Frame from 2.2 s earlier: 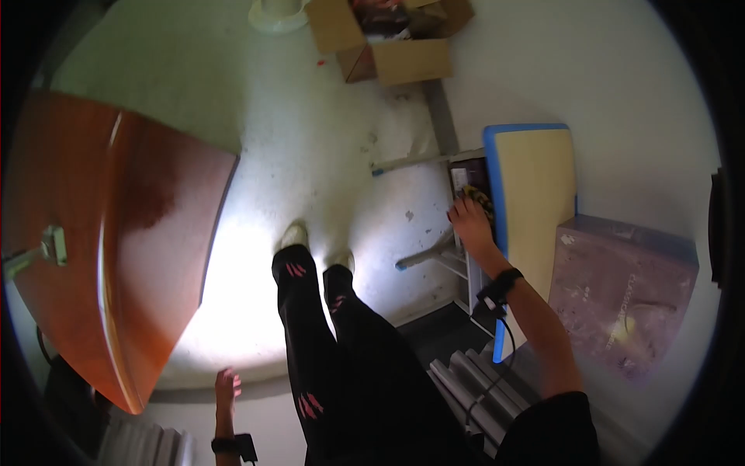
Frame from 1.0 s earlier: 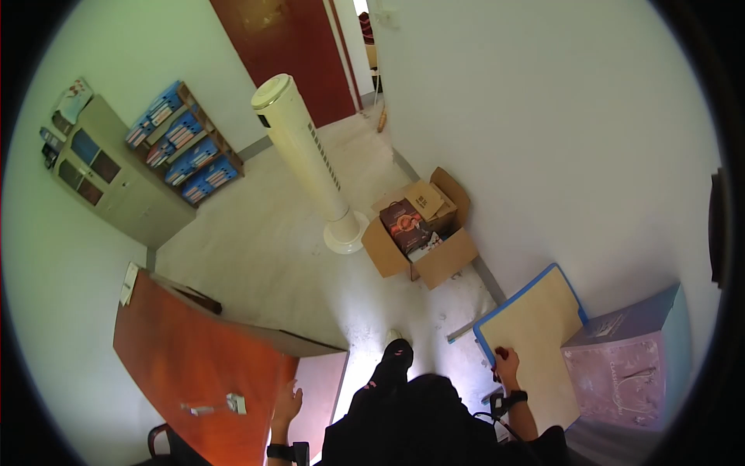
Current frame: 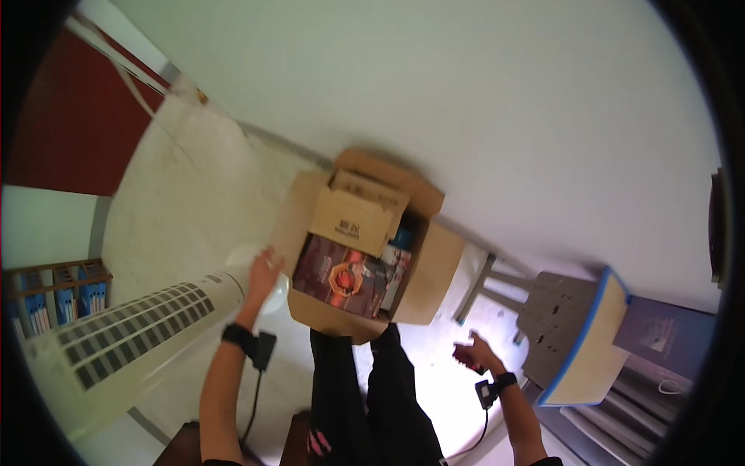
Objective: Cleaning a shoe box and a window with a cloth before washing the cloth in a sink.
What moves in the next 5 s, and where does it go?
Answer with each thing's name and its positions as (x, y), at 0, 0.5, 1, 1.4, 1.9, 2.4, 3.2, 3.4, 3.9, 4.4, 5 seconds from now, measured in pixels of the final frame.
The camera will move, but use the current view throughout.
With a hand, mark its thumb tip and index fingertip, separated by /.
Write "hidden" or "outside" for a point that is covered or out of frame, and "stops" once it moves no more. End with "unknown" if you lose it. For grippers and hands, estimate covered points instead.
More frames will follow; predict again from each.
red, green and yellow cloth: (468, 358) (458, 318) (454, 323) (484, 346) (465, 347) (450, 345) (434, 270) (433, 294) (427, 350) (464, 333) (449, 380)
large open cardboard box: (361, 250) (371, 250) (374, 251) (423, 261) (427, 272) (434, 268) (434, 268) (434, 268) (434, 268) (434, 268) (428, 270)
left hand: (289, 259)/(280, 252) (258, 251)/(262, 250) (271, 273)/(264, 263) (316, 273)/(316, 267) (312, 283)/(300, 271) (385, 262)/(376, 251) (401, 222)/(394, 219) (399, 223)/(386, 214) (382, 283)/(373, 267) (380, 249)/(373, 230) (333, 297)/(330, 283)
right hand: (461, 346)/(473, 334) (448, 298)/(443, 301) (445, 301)/(443, 310) (485, 324)/(481, 331) (472, 328)/(490, 322) (446, 317)/(459, 311) (445, 259)/(455, 257) (456, 284)/(469, 284) (438, 330)/(436, 332) (483, 316)/(487, 316) (457, 363)/(461, 356)

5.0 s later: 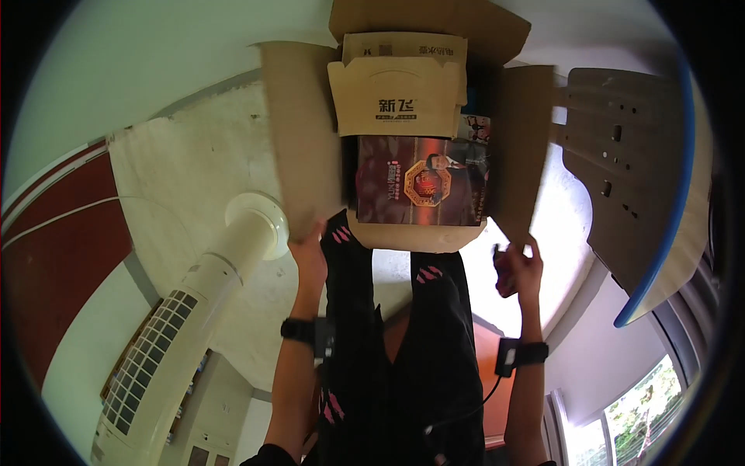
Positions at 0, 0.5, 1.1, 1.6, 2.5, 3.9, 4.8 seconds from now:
red, green and yellow cloth: (504, 273) (483, 265) (542, 76) (529, 131) (448, 269) (462, 449) (544, 444)
large open cardboard box: (417, 130) (415, 130) (423, 127) (417, 131) (446, 127) (479, 190) hidden
left hand: (308, 222)/(300, 206) (377, 238)/(357, 193) (373, 241)/(353, 195) (365, 244)/(335, 212) (387, 237)/(380, 223) (399, 255)/(395, 251) (654, 365)/(657, 357)
right hand: (507, 248)/(511, 233) (470, 247)/(478, 207) (507, 35)/(498, 5) (507, 84)/(507, 46) (460, 251)/(467, 237) (491, 444)/(488, 438) (557, 443)/(557, 438)

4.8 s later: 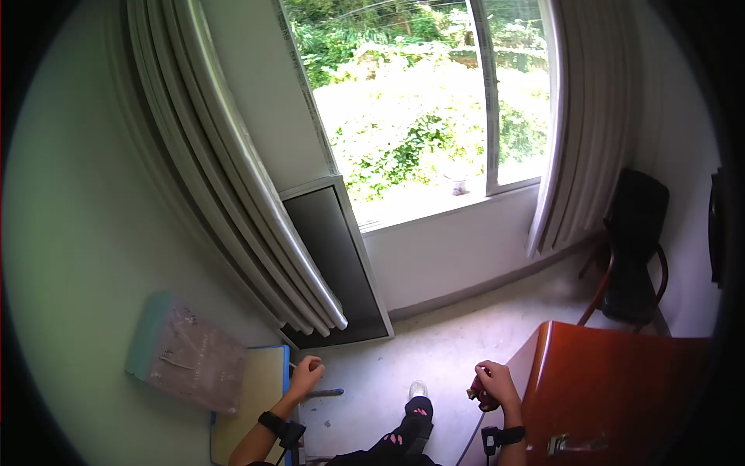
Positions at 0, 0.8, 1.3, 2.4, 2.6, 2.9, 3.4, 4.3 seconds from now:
red, green and yellow cloth: (482, 393) (510, 187) (512, 59) (498, 67) (511, 7) outside (549, 42) (496, 29)
left hand: (319, 367)/(317, 362) (488, 199)/(482, 189) (483, 133)/(478, 131) (485, 133)/(479, 129) (482, 137)/(480, 134) (476, 133)/(476, 131) (478, 131)/(477, 128) (480, 138)/(478, 137)
right hand: (478, 368)/(478, 366) (520, 169)/(516, 174) (510, 52)/(513, 55) (492, 71)/(494, 70) outside outside (551, 31)/(547, 35) (487, 37)/(486, 22)

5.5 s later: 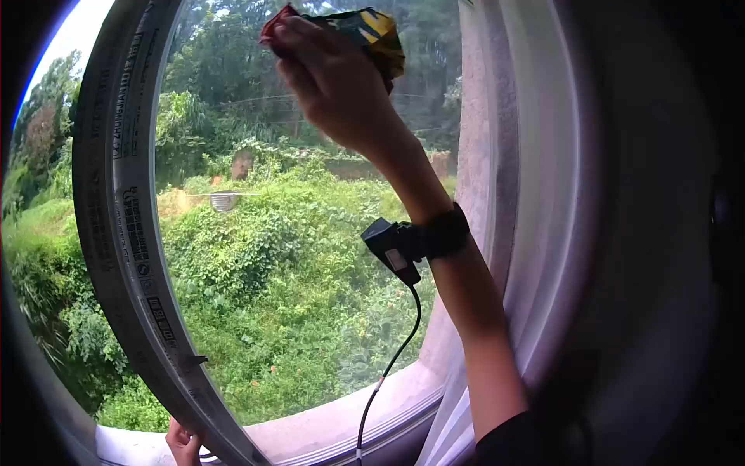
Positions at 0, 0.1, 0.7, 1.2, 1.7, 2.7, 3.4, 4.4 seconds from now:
red, green and yellow cloth: (343, 41) (295, 103) (335, 404) (341, 282) (333, 393) (344, 434) hidden hidden
left hand: (197, 428)/(197, 419) (197, 429)/(191, 416) (195, 425)/(193, 418) (199, 430)/(195, 419) (196, 423)/(194, 414) (222, 440)/(200, 418) unknown
right hand: (281, 65)/(280, 41) (257, 139)/(253, 105) (322, 409)/(314, 397) (299, 319)/(287, 297) (320, 402)/(303, 396) (325, 438)/(325, 432) outside unknown

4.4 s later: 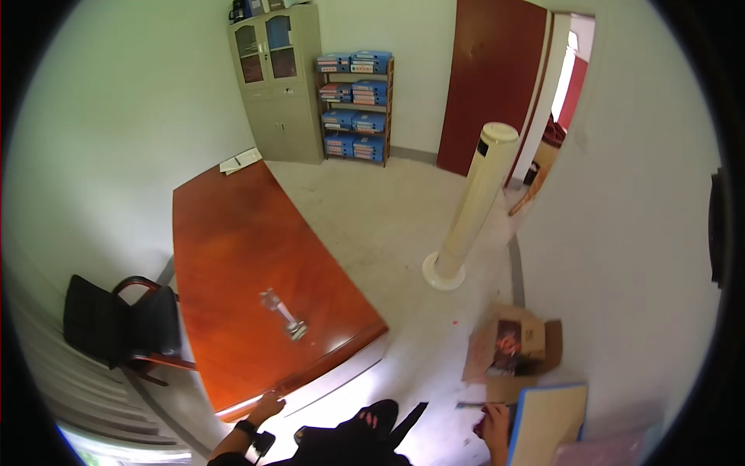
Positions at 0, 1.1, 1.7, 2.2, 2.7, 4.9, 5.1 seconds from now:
red, green and yellow cloth: (481, 428) (435, 200) (454, 159) (493, 163) (548, 160) (591, 152) (590, 151)
left hand: (284, 402)/(281, 395) (356, 262)/(351, 267) (389, 128)/(389, 128) (437, 139)/(437, 141) (545, 144)/(547, 148) (558, 113)/(558, 114) (551, 113)/(551, 113)
right hand: (485, 414)/(483, 407) (435, 198)/(435, 199) (458, 155)/(456, 156) (497, 162)/(496, 163) (553, 161)/(554, 161) (591, 151)/(591, 152) (588, 150)/(587, 151)

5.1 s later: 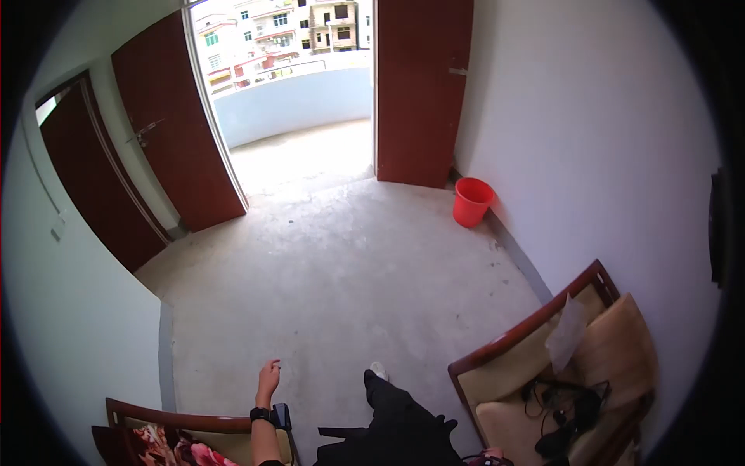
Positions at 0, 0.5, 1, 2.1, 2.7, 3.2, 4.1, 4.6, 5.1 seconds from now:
red, green and yellow cloth: (487, 460) (387, 238) (386, 199) (309, 122) (218, 105) (198, 110) (150, 139) (123, 158) (102, 176)
left hand: (269, 371)/(271, 366) (259, 389)/(263, 391) (274, 142)/(274, 142) (235, 112)/(235, 112) (185, 99)/(184, 99) (163, 100)/(161, 98) (119, 162)/(119, 162) (120, 180)/(122, 181) (99, 203)/(100, 204)
right hand: (481, 449)/(478, 448) (390, 236)/(387, 237) (381, 197)/(381, 199) (306, 123)/(306, 125) (218, 104)/(218, 105) (194, 112)/(195, 112) (147, 141)/(148, 141) (123, 161)/(125, 162) (100, 178)/(101, 178)

